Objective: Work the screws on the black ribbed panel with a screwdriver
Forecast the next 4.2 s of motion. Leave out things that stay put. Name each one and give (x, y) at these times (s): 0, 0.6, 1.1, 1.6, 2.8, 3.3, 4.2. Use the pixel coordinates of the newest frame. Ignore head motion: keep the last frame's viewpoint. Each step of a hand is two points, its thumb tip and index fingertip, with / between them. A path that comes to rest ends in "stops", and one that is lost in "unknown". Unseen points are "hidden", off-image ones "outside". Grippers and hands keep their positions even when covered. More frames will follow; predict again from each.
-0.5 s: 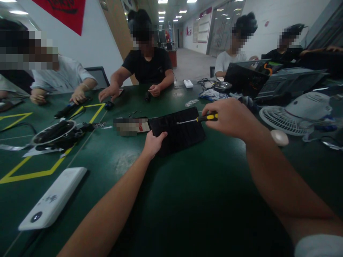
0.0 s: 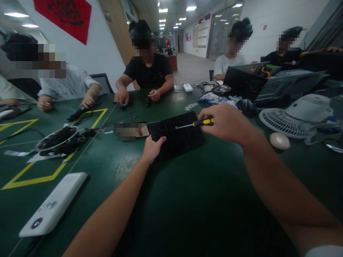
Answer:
right hand: (205, 124)/(198, 122) (202, 126)/(197, 123) (198, 124)/(193, 121) (194, 117)/(192, 120) (201, 121)/(197, 118) stops

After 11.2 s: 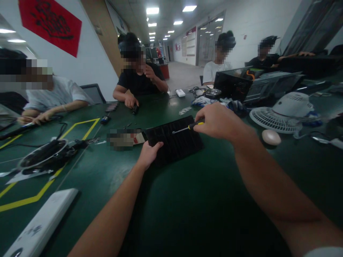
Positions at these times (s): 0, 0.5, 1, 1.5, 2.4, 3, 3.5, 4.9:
right hand: (196, 125)/(195, 123) (197, 124)/(197, 122) (196, 125)/(195, 122) (196, 125)/(193, 122) (195, 122)/(194, 125) (197, 123)/(198, 122) (195, 125)/(202, 128) (194, 128)/(193, 128)

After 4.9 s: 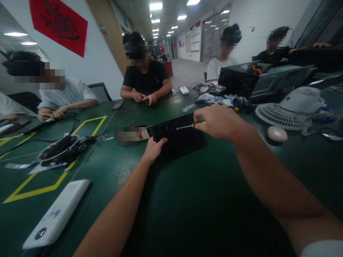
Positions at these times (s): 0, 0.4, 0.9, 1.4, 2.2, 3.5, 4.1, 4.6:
right hand: (198, 124)/(197, 125) (197, 125)/(197, 125) (198, 123)/(197, 124) (200, 120)/(199, 121) (199, 121)/(193, 118) (199, 118)/(199, 119) (196, 121)/(195, 121) (194, 120)/(194, 120)

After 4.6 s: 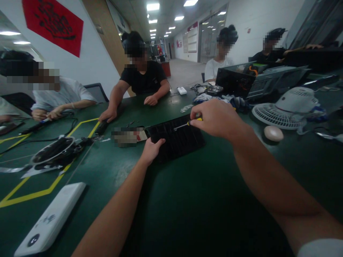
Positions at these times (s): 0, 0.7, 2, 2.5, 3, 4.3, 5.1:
yellow and black screwdriver: (192, 122) (194, 121) (199, 126) (195, 121) (193, 120) (194, 123) (198, 124)
right hand: (192, 120)/(191, 120) (195, 120)/(194, 120) (200, 125)/(200, 120) (200, 122)/(196, 114) (195, 120)/(192, 118) (195, 122)/(193, 122) (204, 123)/(200, 121)

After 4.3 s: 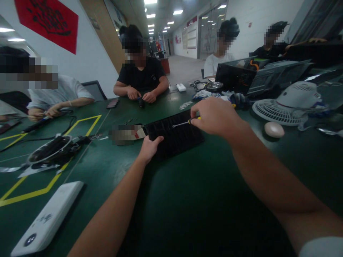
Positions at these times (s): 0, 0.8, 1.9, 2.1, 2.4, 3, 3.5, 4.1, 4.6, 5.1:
right hand: (193, 120)/(192, 119) (202, 120)/(199, 118) (196, 121)/(194, 120) (197, 122)/(194, 121) (196, 122)/(194, 121) (192, 127)/(193, 122) (193, 120)/(197, 120) (199, 119)/(194, 115) stops

